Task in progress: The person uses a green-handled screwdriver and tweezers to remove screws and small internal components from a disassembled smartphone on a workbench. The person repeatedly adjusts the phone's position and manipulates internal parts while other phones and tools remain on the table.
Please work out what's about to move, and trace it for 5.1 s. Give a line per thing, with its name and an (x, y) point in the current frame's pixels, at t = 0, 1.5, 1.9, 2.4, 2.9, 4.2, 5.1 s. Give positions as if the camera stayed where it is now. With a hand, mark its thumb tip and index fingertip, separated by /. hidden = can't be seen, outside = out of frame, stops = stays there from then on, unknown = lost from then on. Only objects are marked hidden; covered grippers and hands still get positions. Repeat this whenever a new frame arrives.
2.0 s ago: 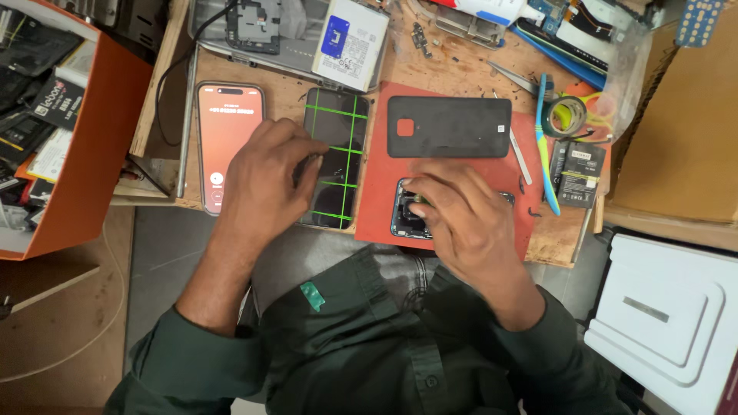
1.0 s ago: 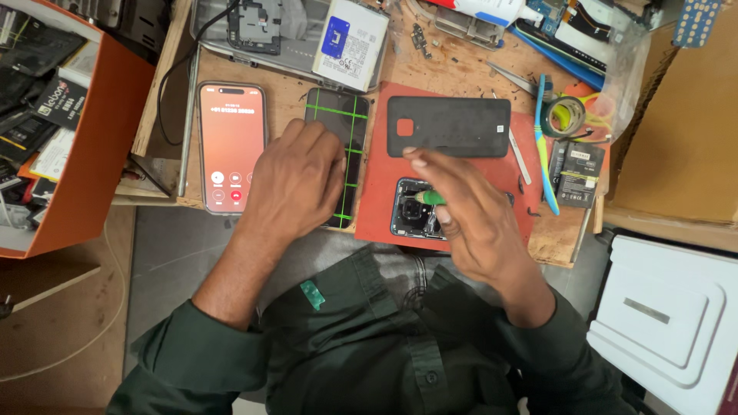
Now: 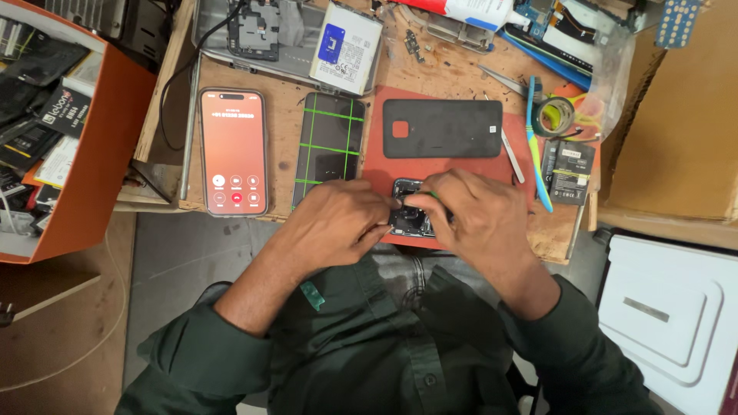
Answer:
green-handled screwdriver: (434, 198) (422, 200) (431, 201) (433, 194) (501, 173) (473, 192) (459, 197)
disassembled smartphone with exposed internals: (420, 216) (413, 222) (406, 222) (414, 217) (440, 215) (444, 211) (438, 211)
left hand: (385, 231)/(380, 222) (383, 227)/(376, 219) (383, 226)/(374, 221) (384, 225)/(377, 217) (401, 210)/(386, 201) (416, 211)/(412, 196) (398, 207)/(415, 194)
right hand: (415, 197)/(431, 189) (442, 211)/(411, 189) (402, 199)/(433, 192) (421, 192)/(417, 184) (470, 171)/(538, 127) (449, 199)/(480, 165) (441, 201)/(459, 172)

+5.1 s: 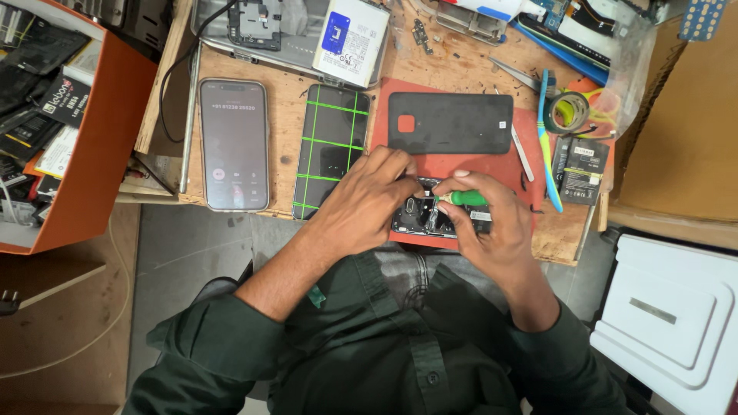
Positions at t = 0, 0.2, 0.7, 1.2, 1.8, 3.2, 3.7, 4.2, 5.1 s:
green-handled screwdriver: (461, 198) (460, 198) (458, 200) (459, 200) (458, 200) (457, 200) (455, 198) (441, 190) (448, 202)
left hand: (399, 207)/(417, 194) (400, 204)/(416, 192) (397, 203)/(415, 193) (395, 205)/(416, 193) (392, 205)/(416, 191) (388, 206)/(415, 195) (389, 207)/(416, 191) (313, 161)/(321, 149) (339, 182)/(337, 183)
right hand: (443, 201)/(461, 173) (443, 200)/(459, 173) (441, 201)/(456, 179) (442, 201)/(459, 177) (440, 201)/(459, 178) (439, 202)/(455, 177) (446, 205)/(453, 175) (449, 194)/(441, 165) (431, 198)/(444, 192)

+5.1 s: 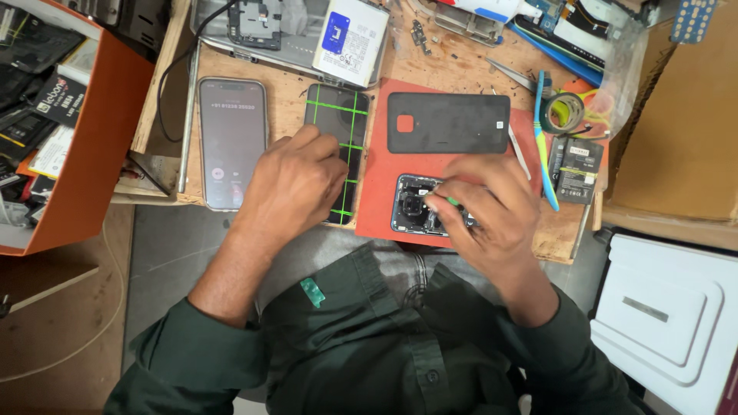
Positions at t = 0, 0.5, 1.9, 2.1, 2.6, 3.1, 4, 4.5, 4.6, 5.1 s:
disassembled smartphone with exposed internals: (429, 212) (429, 212) (422, 214) (417, 209) (407, 210) (401, 208) (407, 213) (412, 214) (410, 215) (429, 219)
left hand: (338, 180)/(336, 181) (356, 177)/(351, 167) (402, 228)/(394, 218) (392, 228)/(391, 219) (383, 241)/(391, 230) (382, 240)/(387, 232) (385, 238)/(387, 230) (384, 239)/(385, 232) (386, 237)/(386, 232) (390, 224)/(387, 218)
right hand: (432, 196)/(446, 190) (471, 208)/(436, 168) (420, 207)/(440, 198) (434, 230)/(440, 203) (456, 225)/(449, 207) (446, 210)/(442, 197) (435, 223)/(440, 190) (452, 202)/(441, 185) (449, 203)/(438, 189) (453, 186)/(470, 181)

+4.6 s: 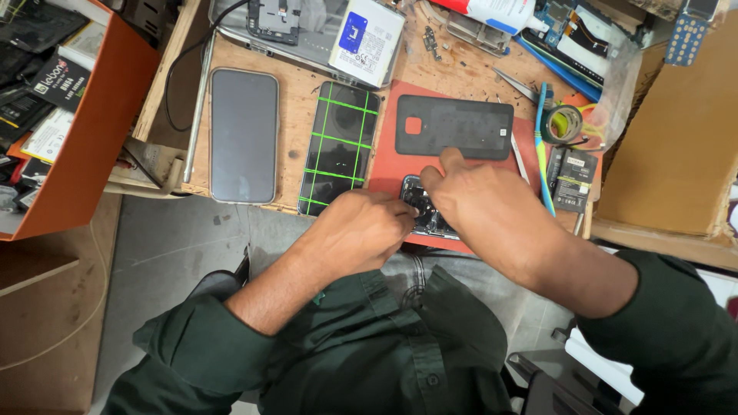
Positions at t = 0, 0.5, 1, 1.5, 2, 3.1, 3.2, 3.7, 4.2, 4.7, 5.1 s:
green-handled screwdriver: hidden hidden (510, 195) (502, 194) (501, 193) (498, 183) (495, 184) (489, 187) (474, 173) (466, 180) (450, 188)
disassembled smartphone with exposed internals: (429, 210) (452, 212) (449, 213) stops
left hand: (395, 234)/(396, 229) (402, 221)/(399, 215) (424, 190)/(415, 183) (426, 197)/(417, 188) (425, 205)/(416, 195) (428, 202)/(416, 193) (426, 203)/(416, 193) (426, 203)/(418, 192) (409, 184)/(420, 169) stops
right hand: (460, 202)/(450, 188) (465, 185)/(480, 181) (486, 197)/(501, 182) (478, 195)/(490, 188) (478, 192)/(490, 182) (487, 187)/(527, 154) (487, 188)/(518, 155) (481, 191)/(508, 161) (474, 174)/(487, 146) (470, 177)/(476, 157) (459, 185)/(458, 172)

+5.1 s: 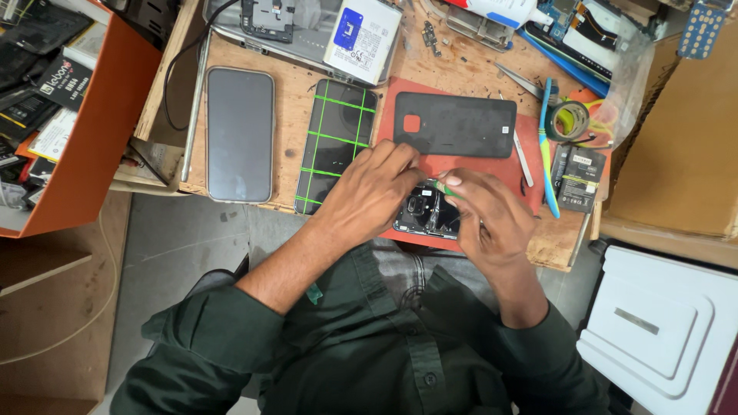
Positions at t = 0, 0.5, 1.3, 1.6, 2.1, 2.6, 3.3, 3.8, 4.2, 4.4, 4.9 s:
green-handled screwdriver: (447, 190) (459, 187) (458, 185) (462, 186) (469, 189) (479, 188) (476, 184) (474, 179) (469, 180) (461, 184) (463, 184)
left hand: (405, 190)/(420, 175) (405, 188)/(422, 172) (405, 191)/(420, 172) (417, 194)/(423, 175) (419, 191)/(413, 185) (422, 195)/(413, 185) (418, 198)/(408, 190) (416, 192)/(419, 179) stops
right hand: (457, 186)/(455, 174) (464, 184)/(467, 169) (460, 182)/(464, 166) (464, 182)/(471, 164) (468, 188)/(481, 166) (473, 189)/(495, 164) (470, 187)/(489, 156) (473, 179)/(487, 153) (470, 178)/(480, 156) (465, 179)/(470, 164) (465, 181)/(473, 163)

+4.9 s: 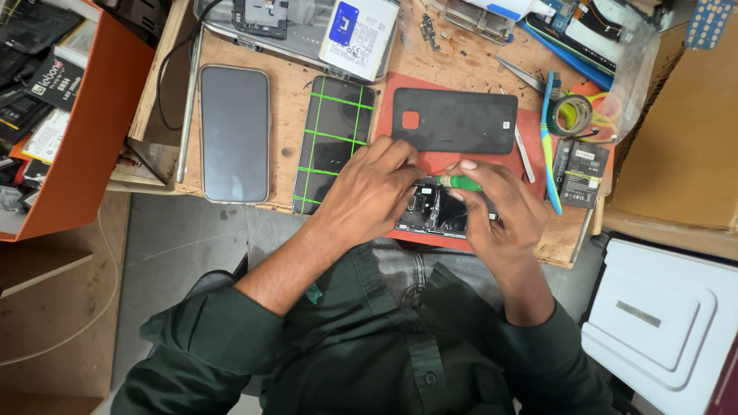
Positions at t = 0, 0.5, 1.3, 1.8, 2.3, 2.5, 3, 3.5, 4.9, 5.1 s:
green-handled screwdriver: (460, 182) (461, 180) (471, 178) (466, 177) (467, 176) (470, 178) (467, 176) (455, 185) (447, 176) (441, 179)
left hand: (410, 192)/(418, 178) (413, 192)/(419, 178) (406, 190)/(411, 174) (405, 192)/(413, 174) (405, 191)/(413, 173) (405, 193)/(409, 179) (407, 192)/(411, 176) (408, 191)/(417, 172) (324, 166)/(328, 164) (325, 165)/(321, 164)
right hand: (463, 179)/(470, 160) (457, 176)/(469, 155) (473, 176)/(482, 151) (462, 175)/(474, 151) (466, 175)/(476, 152) (467, 177)/(480, 153) (463, 176)/(475, 153) (464, 179)/(462, 159) (461, 182)/(450, 157) (455, 172)/(441, 150)

